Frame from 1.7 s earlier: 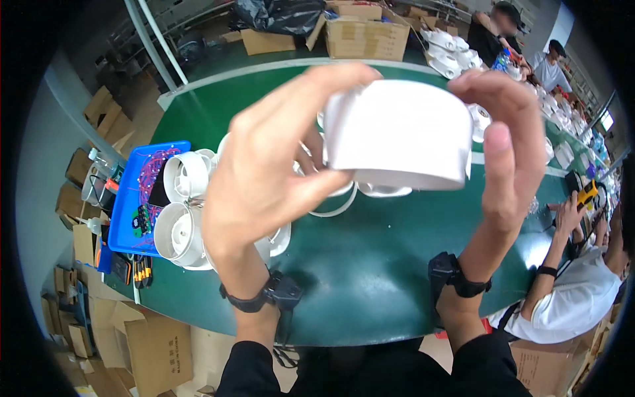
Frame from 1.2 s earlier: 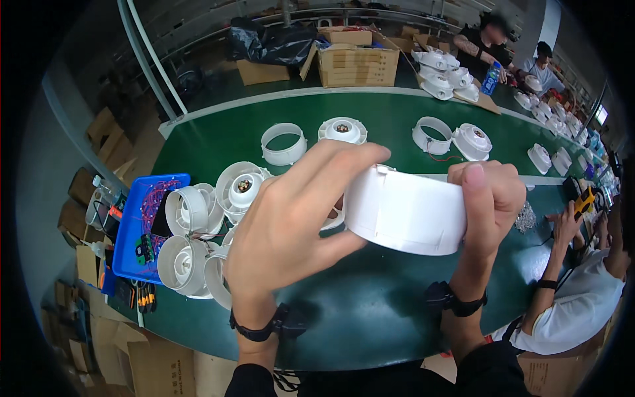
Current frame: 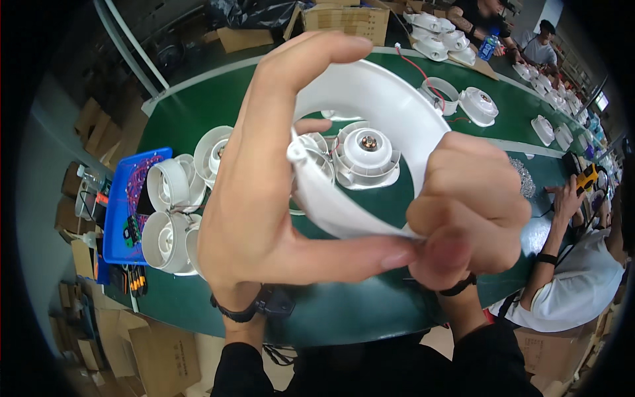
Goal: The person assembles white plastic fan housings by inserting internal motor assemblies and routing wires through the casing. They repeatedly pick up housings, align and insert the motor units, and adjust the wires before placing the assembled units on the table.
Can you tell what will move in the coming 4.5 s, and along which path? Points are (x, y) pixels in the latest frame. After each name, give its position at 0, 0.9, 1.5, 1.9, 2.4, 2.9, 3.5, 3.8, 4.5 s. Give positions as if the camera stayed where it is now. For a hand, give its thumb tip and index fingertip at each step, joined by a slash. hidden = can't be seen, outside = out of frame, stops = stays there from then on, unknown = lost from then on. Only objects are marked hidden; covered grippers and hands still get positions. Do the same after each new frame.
white plastic ring housing with red wire: (369, 149) (381, 147) (371, 141) (344, 122) (345, 112) (309, 104) (360, 123) (363, 150) (380, 186)
left hand: (396, 291)/(340, 44) (384, 245)/(330, 56) (395, 223)/(304, 53) (404, 165)/(220, 42) (401, 240)/(204, 49) (389, 217)/(148, 77) (255, 256)/(189, 64) (292, 249)/(209, 32) (175, 159)/(213, 56)
right hand: (448, 246)/(425, 216) (388, 211)/(406, 214) (366, 204)/(387, 201) (393, 167)/(396, 166) (427, 85)/(390, 44) (403, 83)/(411, 48) (427, 83)/(379, 57) (429, 94)/(372, 72) (434, 110)/(373, 79)

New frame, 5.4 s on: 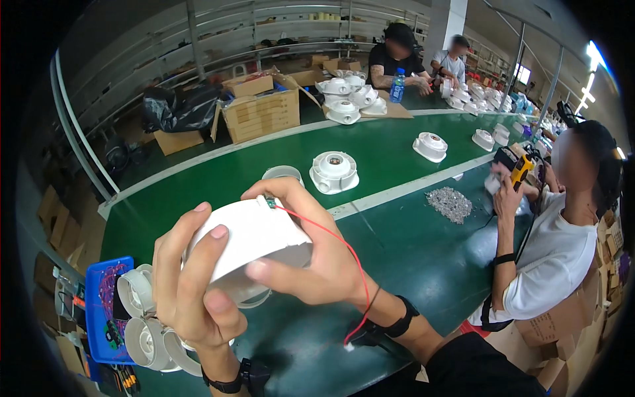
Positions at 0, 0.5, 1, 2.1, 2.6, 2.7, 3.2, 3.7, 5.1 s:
white plastic ring housing with red wire: (253, 248) (263, 278) (297, 249) (301, 231) (277, 239) (270, 235) (258, 252) (268, 210) (369, 158)
left hand: (219, 290)/(214, 222) (249, 367)/(166, 247) (232, 358)/(175, 208) (227, 248)/(209, 191) (215, 242)/(208, 263) (205, 242)/(198, 248) (225, 260)/(202, 182) (270, 280)/(209, 274) (303, 349)/(298, 337)
right hand: (251, 270)/(247, 196) (292, 263)/(286, 240) (315, 301)/(299, 292) (285, 275)/(292, 273) (287, 226)/(302, 238) (285, 222)/(303, 238) (294, 270)/(315, 270) (282, 249)/(275, 209) (267, 222)/(250, 193)

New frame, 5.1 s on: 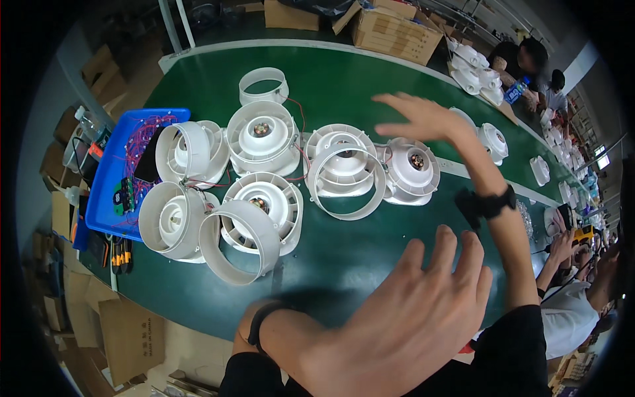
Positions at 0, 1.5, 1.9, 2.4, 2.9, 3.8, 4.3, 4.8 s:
white plastic ring housing with red wire: (345, 182) (370, 205) (451, 178) (558, 194) (540, 182) (513, 151) (541, 172) (546, 174)
white fan motor assembly: (339, 159) (358, 197) (369, 219) (383, 247) stops
left hand: (444, 298)/(447, 284) (443, 301)/(453, 266) (440, 275)/(469, 229) (576, 215)/(472, 63) (590, 215)/(524, 94) (523, 169)/(420, 1) (500, 257)/(463, 16) (530, 251)/(470, 20)
right hand: (384, 137)/(375, 99) (373, 172)/(360, 159) (471, 174)/(461, 141) (515, 222)/(553, 185) (535, 238)/(528, 244) (528, 146)/(508, 94) (548, 162)/(534, 110) (547, 162)/(530, 141)

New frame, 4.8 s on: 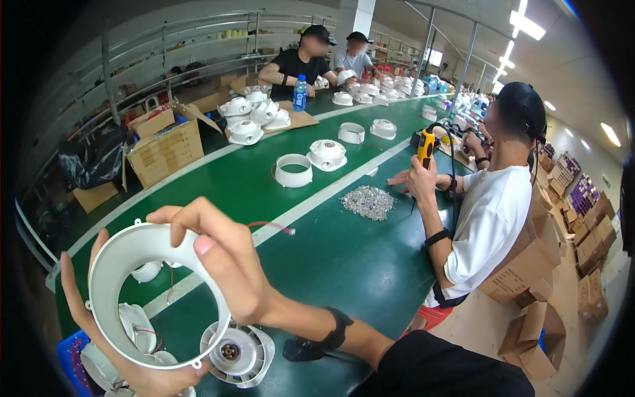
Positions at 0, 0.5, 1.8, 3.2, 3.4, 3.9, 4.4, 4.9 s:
white plastic ring housing with red wire: (159, 296) (127, 271) (142, 299) (138, 290) (137, 291) (144, 286) (114, 268) (132, 278)
left hand: (217, 354)/(69, 247) (173, 300)/(57, 261) (179, 378)/(57, 255) (138, 376)/(61, 251) (139, 377)/(58, 257) (172, 366)/(95, 257) (162, 312)/(36, 258) unknown
right hand: (200, 241)/(182, 237) (188, 237)/(179, 198) (206, 371)/(139, 185) (179, 381)/(150, 177) (176, 385)/(146, 181) (194, 366)/(148, 178) (167, 299)/(149, 244) (207, 276)/(191, 139)

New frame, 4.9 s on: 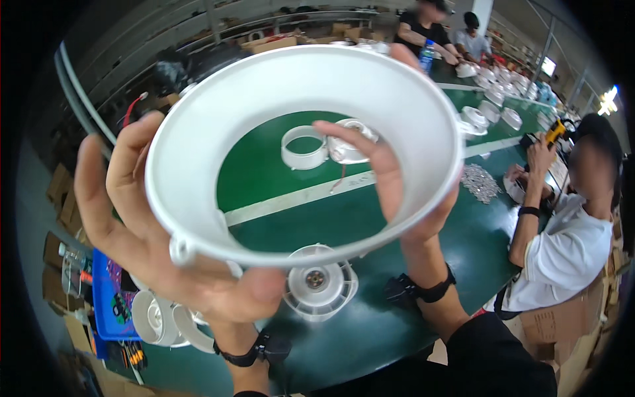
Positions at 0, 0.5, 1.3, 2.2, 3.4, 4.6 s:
white plastic ring housing with red wire: (306, 156) (273, 160) (282, 178) (243, 169) (223, 174) (223, 174)
white fan motor assembly: (317, 283) (317, 283) (317, 283) (317, 283) (317, 283) (292, 174)
left hand: (288, 277)/(85, 142) (349, 250)/(145, 99) (331, 282)/(165, 112) (279, 259)/(184, 103) (240, 159)/(214, 117) (312, 231)/(307, 213)
right hand: (461, 169)/(394, 52) (300, 272)/(375, 54) (316, 282)/(373, 72) (293, 260)/(347, 78) (318, 166)/(320, 167) (310, 248)/(306, 239)

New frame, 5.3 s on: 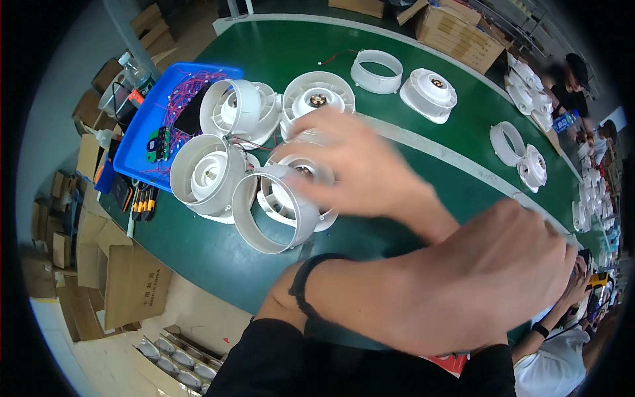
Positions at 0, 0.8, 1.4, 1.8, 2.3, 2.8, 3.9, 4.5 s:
white plastic ring housing with red wire: (275, 208) (324, 217) (391, 232) (432, 188) (453, 201) (472, 197) (514, 274) (517, 246)
white fan motor assembly: (300, 189) (300, 189) (353, 194) (388, 203) (399, 198) (409, 228) hidden (487, 274)
left hand: (499, 291)/(511, 267) outside/(471, 393) (336, 167)/(343, 147) (370, 193)/(375, 162) (384, 193)/(386, 155) (385, 236)/(397, 188) (495, 299)/(548, 202) (512, 164)/(506, 161)
right hand: (297, 182)/(286, 157) (351, 228)/(342, 216) (414, 227)/(397, 204) (460, 175)/(451, 163) (491, 187)/(496, 166) (487, 198)/(491, 176) (505, 225)/(496, 216) (519, 210)/(514, 224)

